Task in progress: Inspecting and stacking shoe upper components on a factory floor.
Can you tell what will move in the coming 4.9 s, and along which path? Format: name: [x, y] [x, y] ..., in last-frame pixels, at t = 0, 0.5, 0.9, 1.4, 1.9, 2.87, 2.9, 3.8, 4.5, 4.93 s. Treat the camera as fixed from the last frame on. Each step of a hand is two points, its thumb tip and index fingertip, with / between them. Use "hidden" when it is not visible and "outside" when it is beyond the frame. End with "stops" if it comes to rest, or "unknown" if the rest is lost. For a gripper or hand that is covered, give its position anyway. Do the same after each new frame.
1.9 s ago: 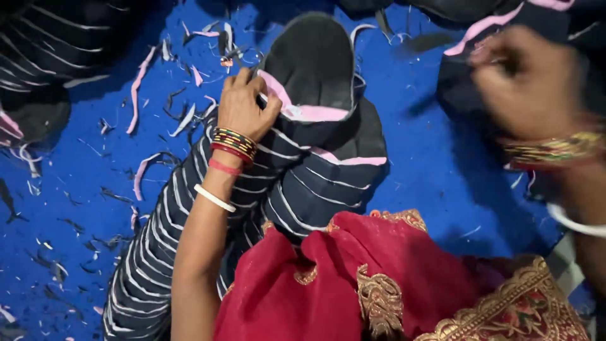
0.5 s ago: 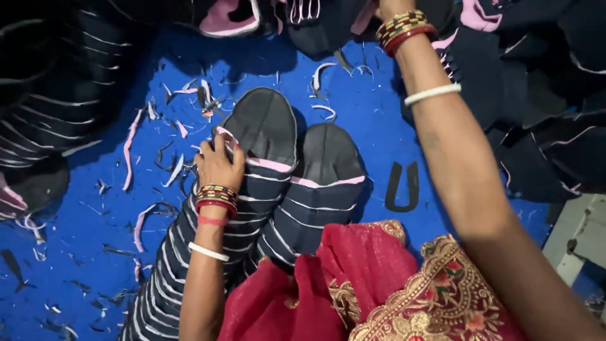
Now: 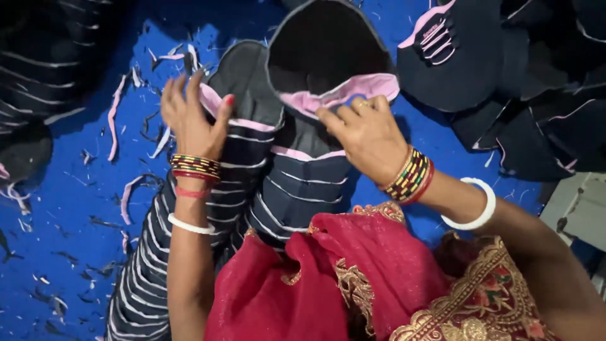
long stack of nested navy shoe uppers: [170, 208] [170, 208] [170, 208] [183, 187] [159, 199] [198, 169] stops
navy shoe upper with pink lining: [329, 62] [280, 87] [310, 106] [331, 124] [287, 142] [287, 142] [287, 142] [287, 142] hidden hidden
navy shoe upper with pink lining: [447, 57] [447, 57] [447, 57] [447, 57] [447, 57] [338, 56] [338, 57] [314, 98] [311, 140] [311, 140]
left hand: [232, 102]/[199, 74] [293, 80]/[293, 66] [288, 68]/[267, 43] [283, 128]/[251, 100] [226, 129]/[192, 141] [300, 97]/[284, 40] [302, 99]/[286, 41] [293, 111]/[267, 66] [284, 133]/[285, 121] [301, 124]/[296, 98]
right hand: [342, 129]/[323, 106] [315, 160]/[305, 135] [319, 134]/[315, 116] [309, 162]/[306, 149] [251, 199]/[247, 166] [372, 109]/[370, 113] [375, 107]/[367, 110] [312, 161]/[311, 145] [347, 113]/[348, 96] outside

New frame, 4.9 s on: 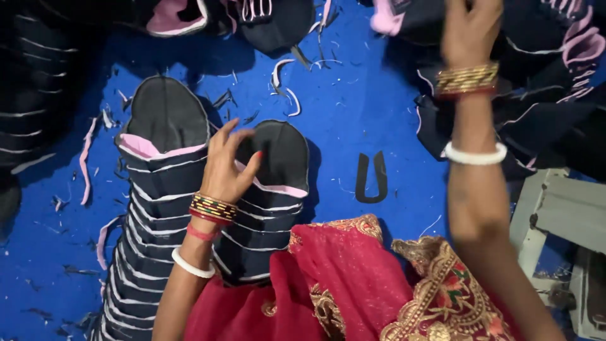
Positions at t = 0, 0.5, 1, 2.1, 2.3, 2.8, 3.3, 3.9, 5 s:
navy shoe upper with pink lining: [421, 19] [249, 107] [243, 115] [250, 142] [250, 142] hidden hidden hidden hidden
navy shoe upper with pink lining: hidden hidden hidden [440, 30] [302, 65] [285, 109] [284, 115] [287, 130] hidden
left hand: [258, 155]/[250, 131] [247, 105]/[259, 92] [212, 109]/[207, 86] [258, 134]/[242, 116] [279, 123]/[267, 94] [254, 116]/[263, 101] [250, 116]/[259, 102] [272, 135]/[266, 129] [253, 104]/[257, 100]
right hand: [423, 3]/[431, 5] [373, 103]/[368, 96] [275, 151]/[283, 136] [426, 36]/[426, 16] [314, 136]/[295, 127] [324, 172]/[310, 147] [317, 179]/[303, 155] [277, 156]/[278, 141] [307, 178]/[298, 159]

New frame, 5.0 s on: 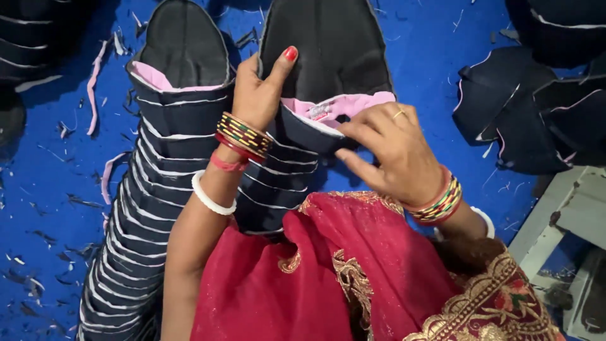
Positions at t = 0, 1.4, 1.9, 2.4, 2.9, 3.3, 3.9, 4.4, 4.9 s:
navy shoe upper with pink lining: hidden hidden [373, 68] [349, 73] [361, 81] [357, 78] [350, 62] stops
navy shoe upper with pink lining: hidden hidden [571, 37] [571, 37] [571, 37] [571, 37] [587, 55] [596, 66] [352, 69]
left hand: [292, 54]/[296, 49] [316, 77]/[309, 62] [320, 55]/[325, 63] [292, 56]/[296, 47] [311, 56]/[312, 53] [314, 71]/[308, 37] [337, 80]/[325, 65] [342, 81]/[331, 44] [293, 59]/[299, 65]

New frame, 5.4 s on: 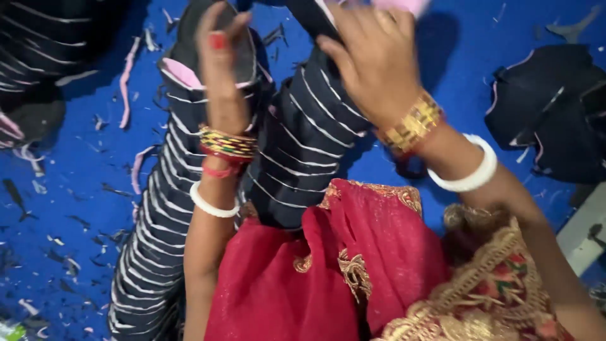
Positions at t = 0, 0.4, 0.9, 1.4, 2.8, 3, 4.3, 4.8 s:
navy shoe upper with pink lining: [355, 14] [214, 59] [244, 32] [244, 32] hidden hidden hidden hidden
navy shoe upper with pink lining: [530, 95] [530, 95] [563, 98] [401, 60] [240, 33] stops
navy shoe upper with pink lining: hidden hidden outside outside outside outside [596, 162] [596, 162]
left hand: [212, 41]/[219, 10] [181, 72]/[177, 63] [199, 44]/[202, 38] [351, 57]/[349, 34] [249, 29]/[247, 11] [308, 116]/[311, 49] unknown
right hand: [330, 43]/[332, 11] [197, 102]/[196, 92] [526, 87]/[603, 78] [397, 163]/[378, 134] outside outside outside outside

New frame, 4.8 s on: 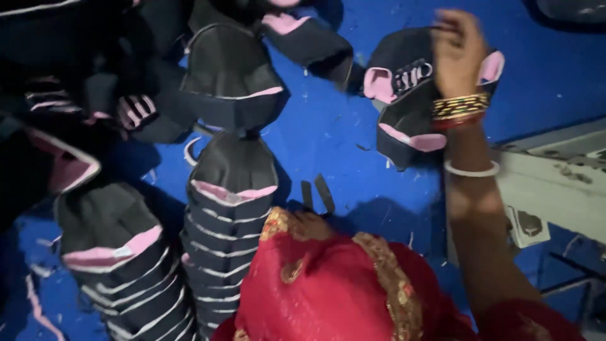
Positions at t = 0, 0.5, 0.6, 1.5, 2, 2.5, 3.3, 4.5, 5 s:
navy shoe upper with pink lining: hidden outside [372, 13] [198, 166] [203, 163] [203, 163] hidden hidden hidden
navy shoe upper with pink lining: [232, 81] [232, 81] [232, 81] [232, 81] [232, 81] [180, 106] [164, 194] [227, 137] [222, 161]
right hand: [429, 47]/[434, 23] [438, 13]/outside [330, 52]/[333, 17] [219, 186]/[210, 163] [227, 124]/[220, 112] [195, 126]/[182, 92] [214, 254]/[171, 252] [234, 162]/[228, 139] [264, 119]/[244, 86]

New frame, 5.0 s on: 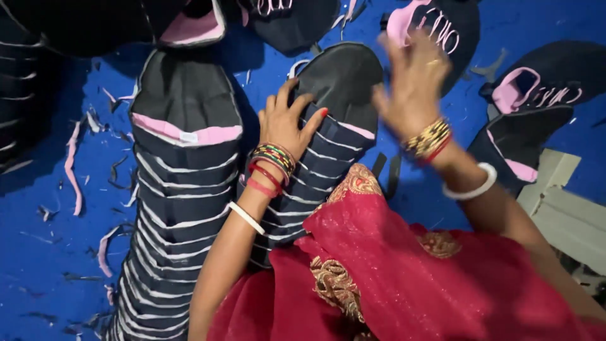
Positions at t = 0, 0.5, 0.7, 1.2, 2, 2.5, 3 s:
navy shoe upper with pink lining: [434, 40] [351, 93] [304, 92] [290, 99] [278, 113] [205, 133] [208, 128]
left hand: [323, 115]/[313, 100] [348, 112]/[282, 28] [274, 102]/[243, 70] [235, 124]/[230, 86] [239, 127]/[212, 95] [182, 145]/[171, 128] [180, 137]/[144, 116]
right hand: [379, 89]/[383, 48] [346, 83]/[335, 24] [348, 81]/[343, 40] [330, 42]/[348, 45] [259, 184]/[254, 144] [195, 183]/[183, 159] [194, 58]/[186, 46]

